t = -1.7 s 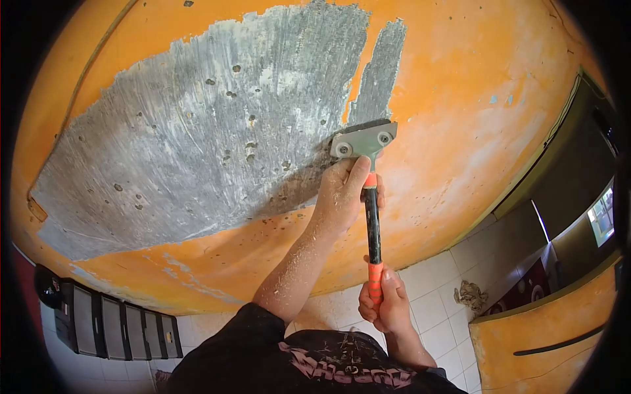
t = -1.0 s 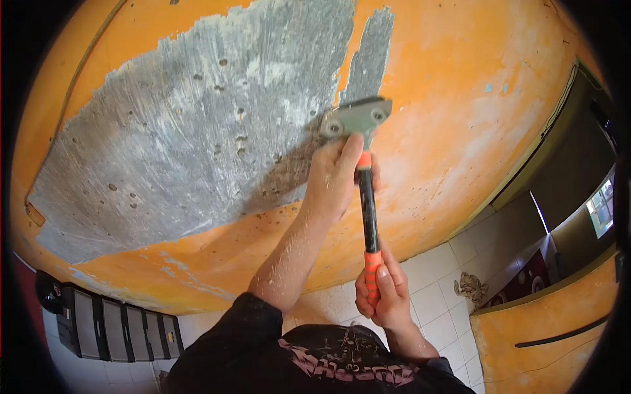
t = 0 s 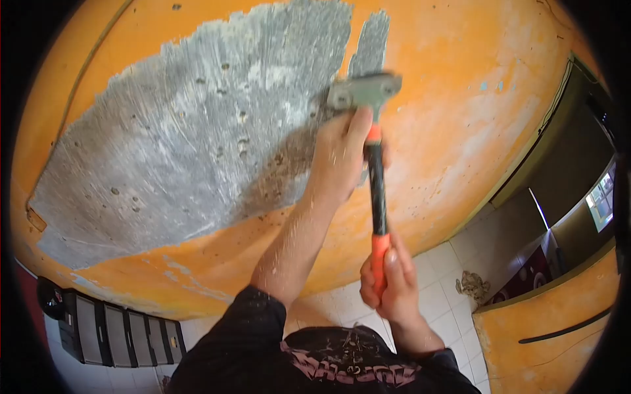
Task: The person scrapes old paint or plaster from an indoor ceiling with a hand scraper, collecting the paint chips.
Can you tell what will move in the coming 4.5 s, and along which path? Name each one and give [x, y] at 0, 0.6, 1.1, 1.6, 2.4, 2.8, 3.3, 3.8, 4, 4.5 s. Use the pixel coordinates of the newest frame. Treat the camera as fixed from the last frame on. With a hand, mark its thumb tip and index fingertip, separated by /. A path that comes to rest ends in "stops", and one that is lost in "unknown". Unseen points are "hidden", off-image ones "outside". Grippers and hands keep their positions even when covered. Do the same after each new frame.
metal scraper with orange and black handle: [376, 170] [384, 184] [373, 178] [374, 175] [386, 148] [403, 129] [407, 136] [404, 135] [417, 116] [401, 143]
left hand: [365, 107]/[383, 122] [374, 122]/[387, 143] [363, 114]/[377, 132] [362, 107]/[380, 119] [379, 80]/[390, 105] [392, 59]/[401, 90] [397, 70]/[405, 96] [389, 67]/[399, 93] [403, 47]/[411, 77] [390, 67]/[400, 96]
right hand: [392, 250]/[383, 222] [401, 258]/[388, 233] [391, 257]/[383, 228] [386, 257]/[380, 226] [398, 233]/[389, 203] [421, 218]/[408, 188] [426, 225]/[412, 194] [428, 220]/[411, 189] [438, 211]/[422, 179] [422, 231]/[407, 196]

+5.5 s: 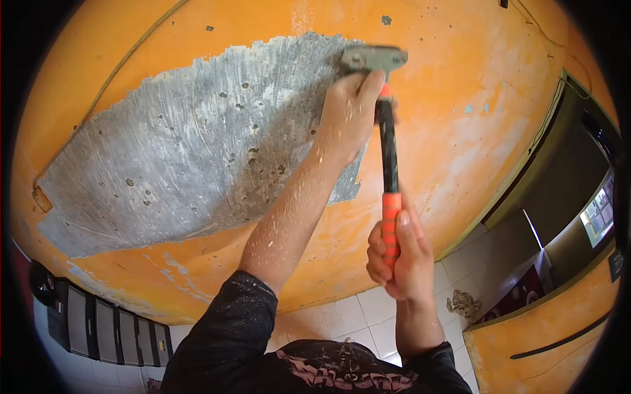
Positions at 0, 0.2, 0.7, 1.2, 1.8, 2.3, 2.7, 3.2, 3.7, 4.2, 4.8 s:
metal scraper with orange and black handle: [387, 134] [378, 159] [393, 138] [383, 174] [371, 243] [374, 237] [357, 235] [355, 242] [361, 223] [355, 243] [363, 225]
left hand: [377, 80]/[384, 102] [371, 98]/[377, 119] [385, 74]/[396, 100] [376, 120]/[383, 137] [367, 218]/[375, 220] [358, 213]/[373, 210] [344, 208]/[359, 207] [339, 210]/[357, 211] [343, 198]/[361, 202] [339, 216]/[355, 221] [346, 195]/[363, 196]
right hand: [402, 216]/[391, 188] [395, 232]/[383, 205] [410, 213]/[398, 186] [393, 239]/[385, 214] [377, 290]/[372, 275] [386, 279]/[394, 263] [367, 286]/[369, 266] [366, 287]/[368, 268] [371, 275]/[372, 255] [368, 286]/[370, 268] [374, 274]/[375, 256]

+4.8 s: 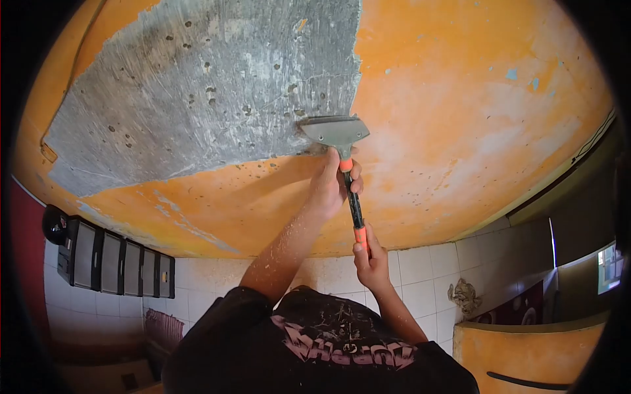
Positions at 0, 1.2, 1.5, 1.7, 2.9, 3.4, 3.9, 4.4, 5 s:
metal scraper with orange and black handle: [350, 187] [348, 197] [351, 187] [348, 200] [364, 168] [371, 157] [365, 168] [372, 161] [385, 122]
left hand: [328, 147]/[353, 153] [328, 159]/[352, 164] [329, 149]/[354, 153] [328, 163]/[352, 166] [342, 122]/[369, 133] [346, 107]/[373, 116] [343, 123]/[369, 134] [347, 111]/[374, 122] [357, 64]/[385, 82]
right hand: [356, 248]/[363, 226] [352, 250]/[360, 229] [356, 248]/[362, 226] [356, 255]/[363, 232] [370, 239]/[373, 213] [378, 230]/[378, 205] [375, 241]/[375, 215] [380, 237]/[380, 209] [394, 211]/[392, 182]

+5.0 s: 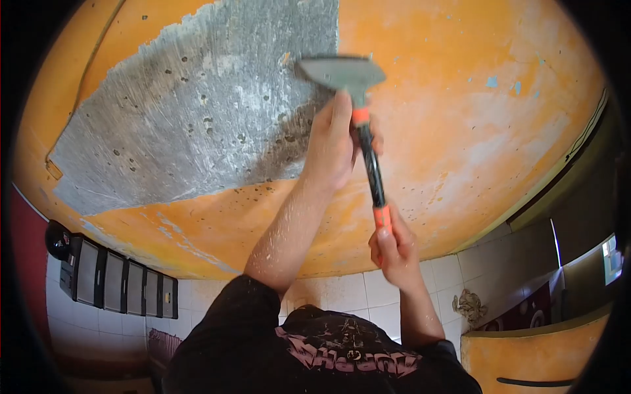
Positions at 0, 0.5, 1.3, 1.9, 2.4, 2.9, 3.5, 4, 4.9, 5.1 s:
metal scraper with orange and black handle: [367, 144] [364, 165] [365, 155] [380, 112] [373, 140] [379, 113] [381, 111] [386, 108] [388, 104] [392, 81]
left hand: [337, 92]/[365, 106] [338, 113]/[367, 124] [339, 102]/[365, 118] [345, 52]/[378, 69] [343, 81]/[375, 94] [344, 54]/[379, 72] [348, 47]/[381, 73] [353, 46]/[388, 71] [354, 34]/[388, 59] [348, 19]/[386, 42]
right hand: [381, 226]/[379, 199] [379, 246]/[377, 217] [379, 244]/[378, 212] [396, 216]/[391, 183] [390, 229]/[384, 199] [393, 214]/[391, 179] [396, 220]/[392, 185] [402, 214]/[396, 179] [409, 209]/[399, 174] [416, 196]/[407, 158]

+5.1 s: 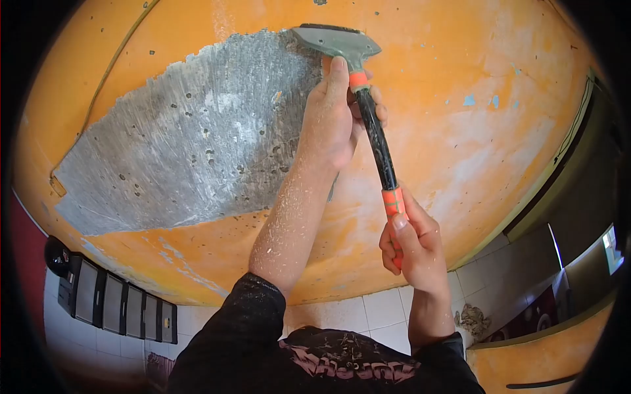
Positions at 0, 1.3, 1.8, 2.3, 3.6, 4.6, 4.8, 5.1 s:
metal scraper with orange and black handle: [370, 114] [370, 134] [352, 202] [336, 237] [331, 232] [332, 228] [336, 203] [336, 203]
left hand: [329, 60]/[364, 78] [334, 82]/[363, 97] [328, 165]/[346, 177] [314, 205]/[334, 211] [311, 193]/[333, 200] [309, 193]/[334, 197] [309, 162]/[336, 167] [308, 163]/[336, 170]
right hand: [396, 215]/[388, 182] [393, 223]/[388, 192] [368, 264]/[367, 242] [350, 283]/[353, 265] [348, 281]/[349, 263] [350, 280]/[349, 264] [356, 267]/[353, 251] [354, 265]/[352, 247]

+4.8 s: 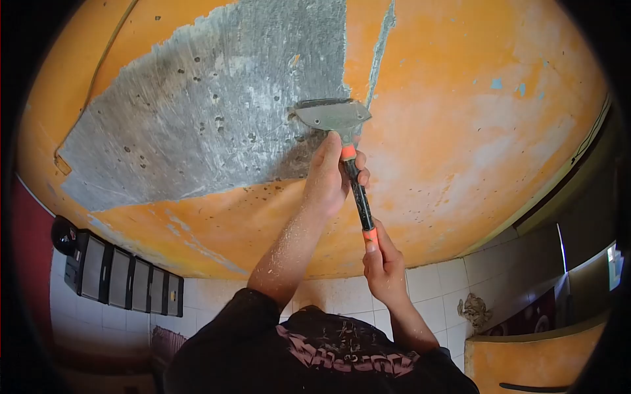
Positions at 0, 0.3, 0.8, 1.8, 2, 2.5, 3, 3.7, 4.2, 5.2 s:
metal scraper with orange and black handle: [354, 177] [353, 177] [359, 176] [360, 185] [363, 183] [358, 194] [382, 179] [383, 176] [377, 177] [376, 168]
left hand: [327, 132]/[355, 139] [326, 133]/[355, 142] [333, 130]/[360, 138] [339, 143]/[360, 152] [342, 138]/[363, 147] [339, 151]/[359, 158] [371, 131]/[393, 134] [374, 130]/[390, 135] [368, 127]/[387, 131] [369, 115]/[387, 121]
right hand: [370, 247]/[368, 229] [369, 245]/[368, 225] [374, 241]/[371, 222] [373, 246]/[368, 229] [375, 246]/[367, 233] [368, 256]/[365, 234] [396, 244]/[375, 230] [396, 240]/[374, 231] [393, 242]/[371, 232] [385, 239]/[361, 229]

